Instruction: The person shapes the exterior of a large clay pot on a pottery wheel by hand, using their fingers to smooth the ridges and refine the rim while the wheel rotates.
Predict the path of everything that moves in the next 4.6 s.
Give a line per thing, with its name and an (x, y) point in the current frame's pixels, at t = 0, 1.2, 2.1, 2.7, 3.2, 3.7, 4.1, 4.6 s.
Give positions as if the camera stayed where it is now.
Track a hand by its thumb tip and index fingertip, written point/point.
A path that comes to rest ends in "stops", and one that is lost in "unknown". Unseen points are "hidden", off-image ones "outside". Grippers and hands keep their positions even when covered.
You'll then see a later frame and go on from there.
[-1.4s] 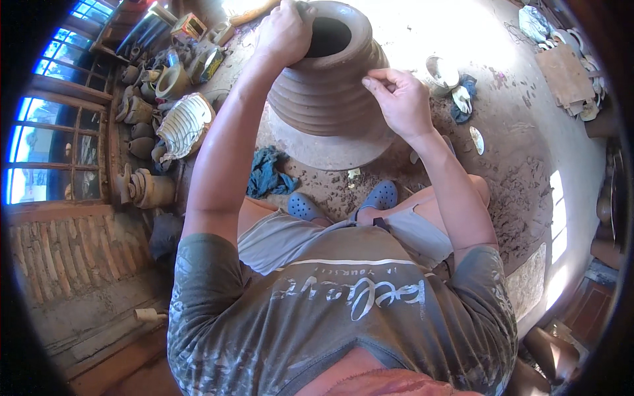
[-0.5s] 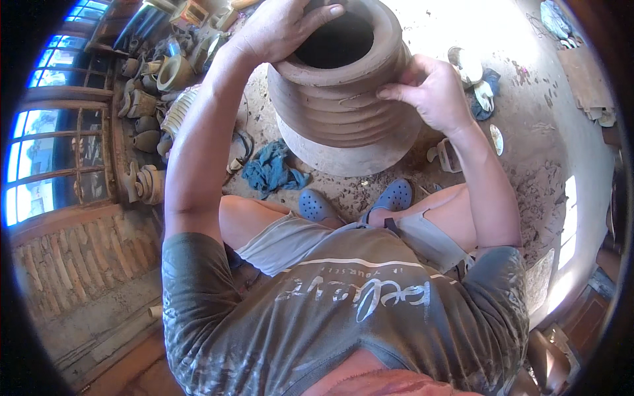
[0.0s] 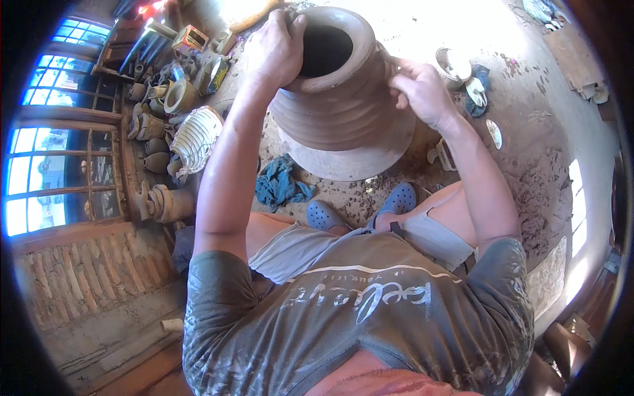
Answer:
large ribbed clay pot: (332, 87) (346, 87) (343, 91) (328, 90) (340, 83) (329, 83) (331, 81) (334, 78)
round pottery wheel: (342, 163) (323, 164) (309, 168) (331, 159) (355, 160) (359, 156) (357, 159) (357, 161)
small lump of clay: (291, 18) (299, 16) (312, 18) (345, 177) (332, 165) hidden hidden hidden
left hand: (301, 18)/(287, 17) (312, 22)/(290, 18) (321, 23)/(302, 9) (345, 167)/(353, 177) (345, 170)/(334, 169) (358, 188)/(348, 172) (350, 184)/(339, 174) (306, 167)/(303, 155)
right hand: (396, 82)/(382, 57) (336, 150)/(334, 144) (320, 162)/(321, 161) (357, 178)/(350, 167) (379, 151)/(379, 145) (335, 102)/(333, 100) (328, 104)/(332, 109) (336, 110)/(326, 105)

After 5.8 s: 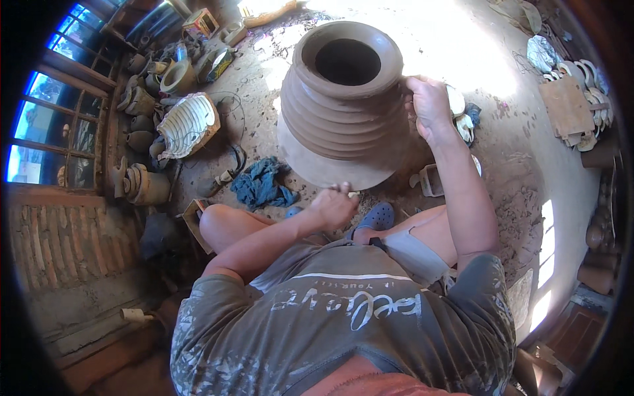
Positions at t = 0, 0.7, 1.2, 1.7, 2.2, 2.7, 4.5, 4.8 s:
round pottery wheel: (339, 172) (331, 173) (320, 172) (324, 166) (342, 168) stops
small lump of clay: hidden hidden hidden hidden (356, 200) (368, 217) hidden (362, 209)
left hand: (354, 214)/(347, 203) (406, 198)/(408, 191) (355, 206)/(351, 191) (343, 200)/(339, 186) (356, 189)/(356, 210) (375, 203)/(373, 218) (384, 201)/(387, 202) (366, 204)/(369, 218)
right hand: (404, 80)/(400, 83) (364, 124)/(371, 129) (382, 126)/(390, 91) (361, 175)/(366, 177) (363, 212)/(365, 204) (377, 216)/(379, 209) (440, 215)/(442, 207) (362, 220)/(364, 209)

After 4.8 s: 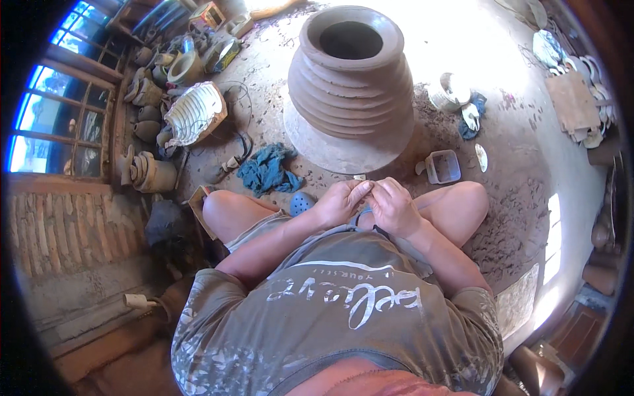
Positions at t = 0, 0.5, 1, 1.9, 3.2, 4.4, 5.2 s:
small lump of clay: (367, 188) (370, 182) (372, 170) (380, 174) (373, 175) hidden (360, 26)
left hand: (370, 183)/(373, 198) (382, 184)/(378, 192) (376, 168)/(376, 181) (371, 170)/(382, 190) (383, 183)/(378, 189) (362, 14)/(350, 7) (370, 29)/(367, 17)
right hand: (366, 200)/(368, 188) (381, 192)/(379, 178) (381, 179)/(382, 168) (382, 181)/(386, 164) (384, 186)/(383, 174) (380, 112)/(383, 109) (368, 105)/(383, 111)

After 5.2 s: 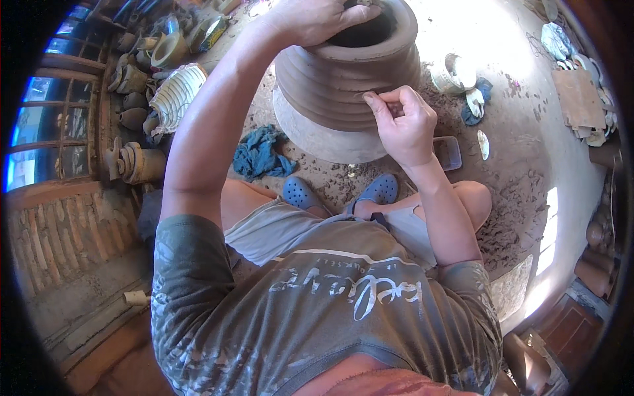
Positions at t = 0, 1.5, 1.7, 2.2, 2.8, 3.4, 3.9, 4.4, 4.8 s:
large ribbed clay pot: (349, 67) (361, 74) (362, 74) (346, 58) (346, 58) (355, 58) (355, 57) (355, 56) (350, 57)
round pottery wheel: (337, 146) (335, 145) (338, 145) (336, 136) (336, 136) (347, 138) stops
small lump of clay: (363, 4) (363, 1) (365, 2) (355, 129) (352, 169) hidden hidden hidden hidden
left hand: (376, 9)/outside (374, 5)/outside (376, 7)/outside (375, 143)/(362, 142) (357, 176)/(347, 176) (331, 171)/(325, 157) (333, 178)/(330, 161) (347, 181)/(341, 162) (350, 182)/(344, 166)
right hand: (370, 96)/(386, 103) (383, 114)/(394, 83) (388, 106)/(403, 70) (370, 142)/(375, 119) (359, 173)/(357, 165) (387, 153)/(385, 144) (380, 141)/(381, 132) (380, 119)/(381, 111) (365, 99)/(366, 93)

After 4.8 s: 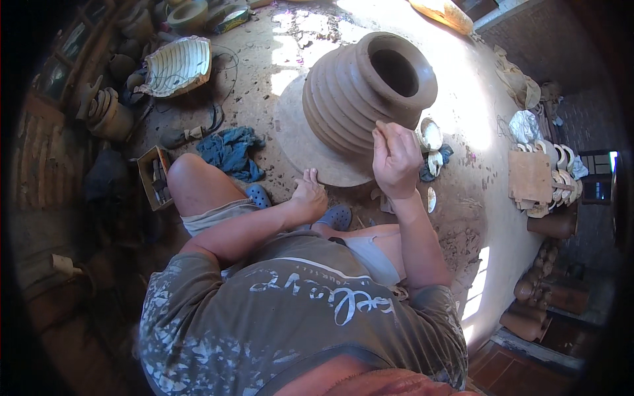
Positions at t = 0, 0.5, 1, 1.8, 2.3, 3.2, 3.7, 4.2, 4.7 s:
large ribbed clay pot: (367, 95) (364, 95) (366, 94) (359, 100) (360, 99) (350, 97) (365, 99) (349, 97) (356, 96)
left hand: (317, 202)/(313, 186) (315, 196)/(308, 181) (286, 161)/(281, 155) (274, 131)/(269, 130) (308, 200)/(304, 194) (349, 212)/(342, 205) (347, 182)/(343, 200) (305, 170)/(292, 158) (302, 179)/(295, 166)
right hand: (377, 132)/(380, 127) (369, 123)/(370, 121) (365, 123)/(365, 119) (420, 135)/(424, 130) (417, 119)/(415, 121) (380, 166)/(381, 169) (353, 195)/(354, 188) (378, 179)/(382, 175) (382, 147)/(388, 137)

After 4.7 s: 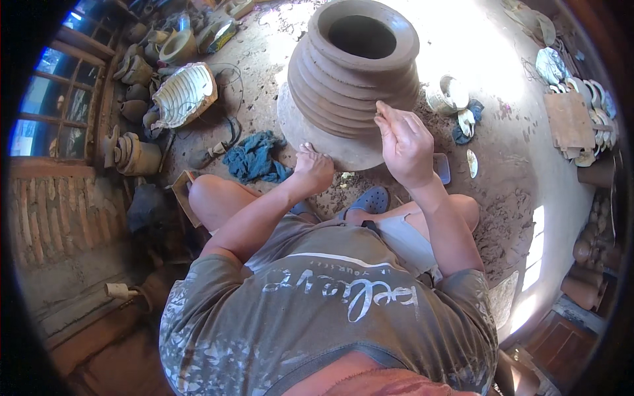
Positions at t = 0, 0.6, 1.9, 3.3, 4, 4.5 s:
left hand: (324, 170)/(316, 158) (323, 165)/(316, 154) (289, 136)/(288, 130) (373, 197)/(368, 187) (344, 159)/(354, 178) (351, 157)/(349, 171)
right hand: (380, 121)/(381, 108) (355, 101)/(352, 98) (381, 106)/(382, 100) (354, 98)/(352, 95) (358, 171)/(355, 161) (353, 185)/(355, 184)

